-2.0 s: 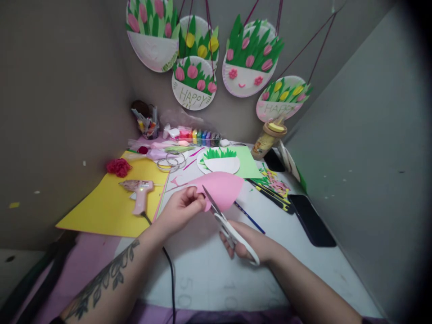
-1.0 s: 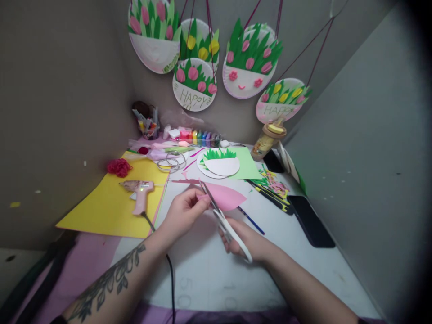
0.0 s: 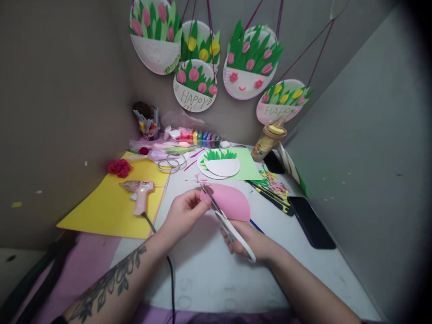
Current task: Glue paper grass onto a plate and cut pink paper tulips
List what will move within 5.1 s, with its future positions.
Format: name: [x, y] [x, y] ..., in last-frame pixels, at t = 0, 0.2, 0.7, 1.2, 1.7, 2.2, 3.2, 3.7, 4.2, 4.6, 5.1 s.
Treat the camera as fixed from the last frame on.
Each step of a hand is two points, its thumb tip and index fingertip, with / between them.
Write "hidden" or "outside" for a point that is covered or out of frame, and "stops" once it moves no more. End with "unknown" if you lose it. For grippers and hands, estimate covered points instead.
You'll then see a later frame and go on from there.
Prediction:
pink paper sheet: [226, 201] [225, 201] [225, 202] [225, 201] [208, 205] stops
left hand: [211, 199]/[209, 205] [211, 199]/[209, 206] [211, 199]/[207, 209] [211, 201]/[207, 208] [206, 200]/[200, 206] stops
right hand: [227, 249]/[227, 239] [230, 249]/[226, 239] [237, 248]/[230, 240] [240, 248]/[234, 239] [232, 253]/[226, 238] [236, 252]/[225, 240] stops

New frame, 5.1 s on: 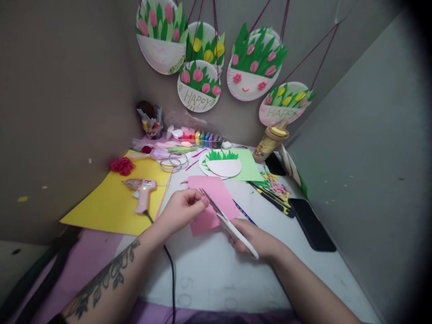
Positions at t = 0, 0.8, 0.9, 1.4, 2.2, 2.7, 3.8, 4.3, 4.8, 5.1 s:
white-handled scissors: [225, 221] [226, 221] [226, 221] [227, 221] [228, 222] [235, 224] [253, 198] [237, 189] stops
pink paper sheet: [211, 203] [211, 203] [211, 203] [211, 203] [211, 203] [211, 203] [211, 203] [211, 203] [235, 192] [261, 196]
small pink paper petal: [203, 196] [203, 197] [203, 197] [204, 198] [202, 197] [202, 197] [195, 187] hidden hidden hidden
left hand: [209, 201]/[203, 209] [208, 202]/[204, 209] [207, 202]/[204, 208] [207, 202]/[204, 208] [204, 200]/[200, 205] [201, 196]/[200, 196] [194, 189]/[192, 191] [189, 201]/[189, 206] [176, 175]/[175, 173] [198, 187]/[195, 182]
right hand: [238, 248]/[232, 240] [239, 248]/[234, 240] [240, 248]/[235, 240] [239, 247]/[236, 240] [234, 249]/[240, 241] [266, 248]/[238, 251] [266, 203]/[264, 198] [229, 208]/[227, 206] [250, 198]/[247, 191] [267, 192]/[268, 186]

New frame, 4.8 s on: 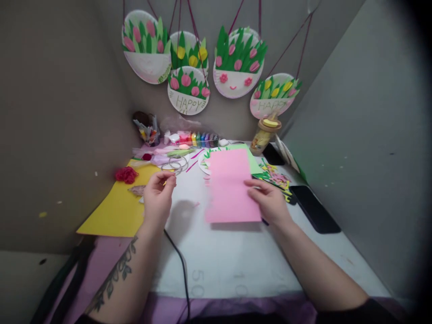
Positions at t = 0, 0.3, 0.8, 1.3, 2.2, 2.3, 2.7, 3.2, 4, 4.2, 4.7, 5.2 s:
pink paper sheet: [232, 186] [259, 187] stops
left hand: [175, 177]/[174, 176] [198, 186]/[195, 181] [222, 202]/[216, 189] [220, 205]/[217, 210] [222, 203]/[221, 203] [222, 203]/[222, 202] [223, 204]/[222, 203] [224, 203]/[223, 203] [224, 203]/[220, 205] [223, 202]/[216, 201] [222, 199]/[211, 195] [226, 204]/[222, 204]
right hand: [248, 190]/[246, 184] [265, 183]/[266, 177] [223, 198]/[224, 201] [225, 205]/[221, 203] [227, 201]/[225, 202] [227, 201]/[226, 201] [227, 201]/[226, 202] [227, 201]/[229, 202] [227, 203]/[231, 204] [227, 201]/[232, 201] [226, 201]/[228, 199] [227, 202]/[226, 206]

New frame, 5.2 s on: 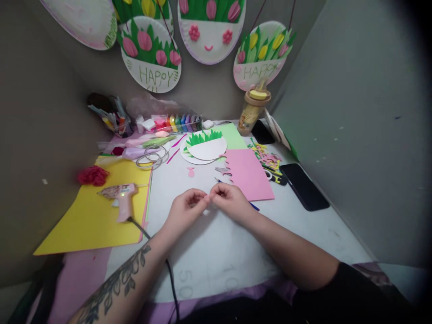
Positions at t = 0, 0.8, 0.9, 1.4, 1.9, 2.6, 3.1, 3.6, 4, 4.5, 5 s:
white-handled scissors: [224, 171] [224, 171] [224, 171] [224, 171] [224, 171] [224, 171] [224, 171] [224, 171] [224, 171] [238, 182] [191, 209]
pink paper sheet: [249, 175] [249, 175] [249, 175] [249, 175] [249, 175] [245, 175] [242, 175] [254, 156] [223, 151] [218, 157] [218, 157]
small pink paper petal: [209, 197] [210, 195] [209, 195] [205, 200] [207, 197] [199, 193] [197, 194] [198, 196] [195, 193] [184, 186] [176, 187]
left hand: [209, 199]/[205, 199] [203, 201]/[204, 205] [203, 196]/[205, 206] [202, 202]/[202, 208] [208, 196]/[207, 197] [199, 192]/[199, 196] [198, 194]/[197, 197] [198, 195]/[198, 199] [196, 192]/[196, 196] [186, 186]/[186, 192] [172, 184]/[176, 188]
right hand: [211, 196]/[211, 200] [214, 195]/[214, 199] [214, 195]/[214, 199] [216, 198]/[207, 196] [207, 197]/[211, 201] [250, 175]/[262, 166] [251, 179]/[263, 163] [264, 167]/[269, 160] [249, 162]/[249, 159] [257, 186]/[254, 180] [205, 229]/[206, 222]

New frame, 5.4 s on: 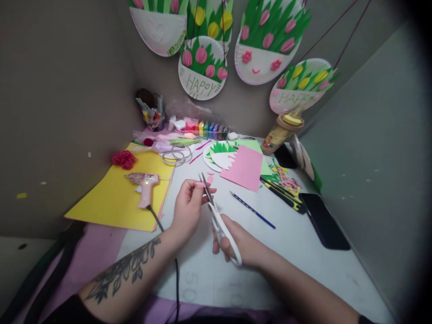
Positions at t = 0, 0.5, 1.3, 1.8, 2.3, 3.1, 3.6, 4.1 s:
right hand: [211, 247]/[216, 235] [210, 243]/[214, 234] [209, 237]/[216, 234] [211, 237]/[217, 233] [211, 239]/[219, 234] [221, 241]/[222, 236] [224, 246]/[227, 236] [226, 243]/[226, 237]

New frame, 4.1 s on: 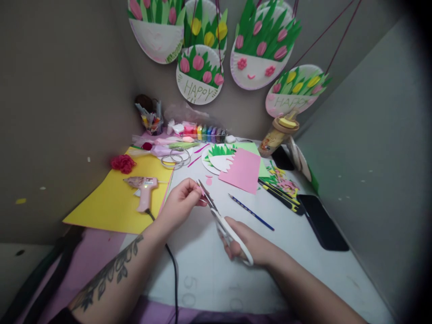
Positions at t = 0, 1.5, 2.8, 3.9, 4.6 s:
white-handled scissors: [220, 219] [225, 215] [259, 192] stops
small pink paper petal: [201, 191] [205, 190] [235, 201] [238, 200] [227, 202]
small folded pink paper petal: [209, 177] [209, 177] [209, 177] hidden [222, 203]
left hand: [204, 189]/[199, 194] [202, 189]/[201, 194] [229, 198]/[228, 197] [214, 189]/[212, 191] [223, 204]/[222, 201]
right hand: [224, 246]/[224, 240] [230, 240]/[233, 229] [243, 204]/[241, 206] [243, 202]/[242, 204] [232, 202]/[231, 200]

